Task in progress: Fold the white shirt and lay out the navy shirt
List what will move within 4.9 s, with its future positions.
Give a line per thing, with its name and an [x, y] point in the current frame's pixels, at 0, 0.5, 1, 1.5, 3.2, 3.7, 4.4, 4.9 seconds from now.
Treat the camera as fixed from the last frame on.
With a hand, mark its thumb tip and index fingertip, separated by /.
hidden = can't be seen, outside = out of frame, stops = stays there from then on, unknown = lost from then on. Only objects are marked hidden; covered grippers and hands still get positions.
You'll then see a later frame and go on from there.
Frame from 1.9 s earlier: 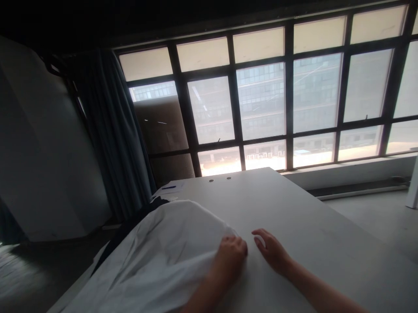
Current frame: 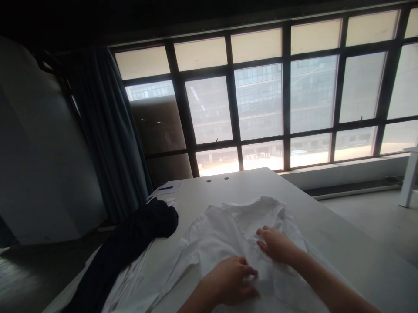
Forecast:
white long-sleeved shirt: [242, 256] [236, 257] [261, 261] [268, 267] [265, 263] [259, 261] stops
left hand: [256, 297]/[257, 279] [224, 251]/[219, 233] [242, 290]/[242, 279] [213, 235]/[212, 228] [232, 249]/[233, 248] [193, 234]/[197, 224] [215, 265]/[210, 255] [222, 253]/[220, 233]
right hand: [261, 243]/[258, 238] outside/[235, 268] unknown

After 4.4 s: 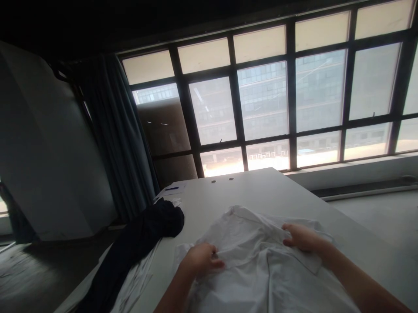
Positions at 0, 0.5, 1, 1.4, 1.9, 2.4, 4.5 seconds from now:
white long-sleeved shirt: [265, 265] [264, 264] [264, 271] [263, 273] [262, 274] [270, 277] [264, 274]
left hand: [221, 266]/[216, 255] [228, 254]/[226, 234] [233, 277]/[239, 274] [234, 281]/[235, 281] [222, 266]/[214, 255] [215, 264]/[214, 264] [206, 235]/[205, 242]
right hand: [286, 241]/[282, 228] [286, 218]/[285, 220] [265, 227]/[266, 208] [267, 247]/[261, 240] [250, 211]/[248, 211] [242, 256]/[242, 239] [251, 237]/[249, 226]

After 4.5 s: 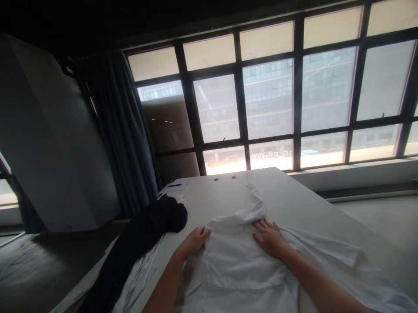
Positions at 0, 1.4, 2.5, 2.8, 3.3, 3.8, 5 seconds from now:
left hand: [210, 231]/[209, 238] [215, 234]/[215, 226] [219, 245]/[215, 247] [229, 227]/[224, 226] [225, 228]/[221, 229] [205, 230]/[203, 230] [225, 229]/[221, 222]
right hand: [254, 235]/[253, 224] [286, 228]/[287, 219] [266, 240]/[269, 237] [243, 224]/[245, 220] [249, 225]/[243, 216] [242, 225]/[241, 219] [239, 230]/[238, 224]

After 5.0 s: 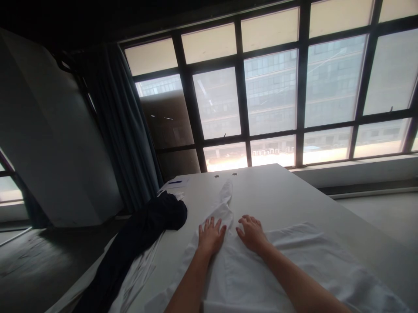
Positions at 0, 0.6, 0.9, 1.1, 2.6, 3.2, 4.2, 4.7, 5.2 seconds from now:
left hand: [225, 227]/[220, 220] [228, 234]/[228, 223] [235, 237]/[235, 239] [236, 236]/[236, 236] [231, 229]/[224, 212] [229, 224]/[226, 220] [229, 230]/[231, 223] [224, 228]/[226, 217] [240, 238]/[240, 238]
right hand: [239, 229]/[238, 222] [237, 236]/[232, 236] [236, 232]/[237, 239] [238, 229]/[233, 225] [242, 231]/[235, 232] [236, 227]/[235, 231] [255, 214]/[252, 205] stops

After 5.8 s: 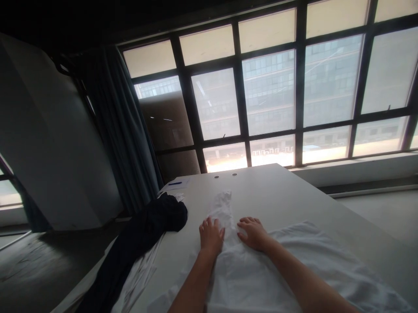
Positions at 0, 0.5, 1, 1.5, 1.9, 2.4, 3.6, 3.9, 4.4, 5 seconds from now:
left hand: [222, 228]/[220, 220] [235, 237]/[235, 230] [232, 241]/[226, 232] [230, 232]/[220, 221] [227, 227]/[218, 218] [235, 235]/[246, 231] [244, 240]/[238, 228] [240, 239]/[235, 224] [227, 249]/[225, 241] [203, 277]/[205, 261]
right hand: [239, 234]/[237, 226] [240, 234]/[233, 230] [244, 224]/[244, 218] [247, 223]/[248, 218] [256, 236]/[257, 234] [312, 224]/[314, 225] [317, 221]/[318, 224] [314, 219]/[317, 224] [283, 233]/[277, 227] [320, 247]/[313, 234]

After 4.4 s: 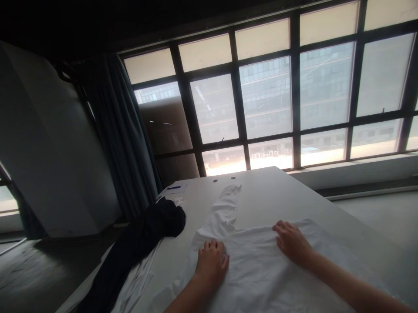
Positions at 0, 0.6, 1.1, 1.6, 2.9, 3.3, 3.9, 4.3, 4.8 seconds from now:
white long-sleeved shirt: [263, 276] [261, 279] [257, 270] [252, 251] [255, 251] [254, 247] [249, 232] [247, 230] [247, 229]
left hand: [224, 254]/[223, 246] [200, 283]/[202, 266] [218, 268]/[214, 247] [212, 234]/[212, 233] [211, 250]/[211, 238] [215, 270]/[209, 250] [216, 242]/[211, 228] [213, 240]/[215, 233] [227, 260]/[223, 237]
right hand: [280, 237]/[274, 231] [316, 251]/[310, 238] [291, 250]/[287, 234] [280, 222]/[279, 213] [301, 231]/[299, 220] [284, 246]/[285, 234] [268, 226]/[274, 215] [268, 223]/[268, 213] [247, 247]/[247, 231]

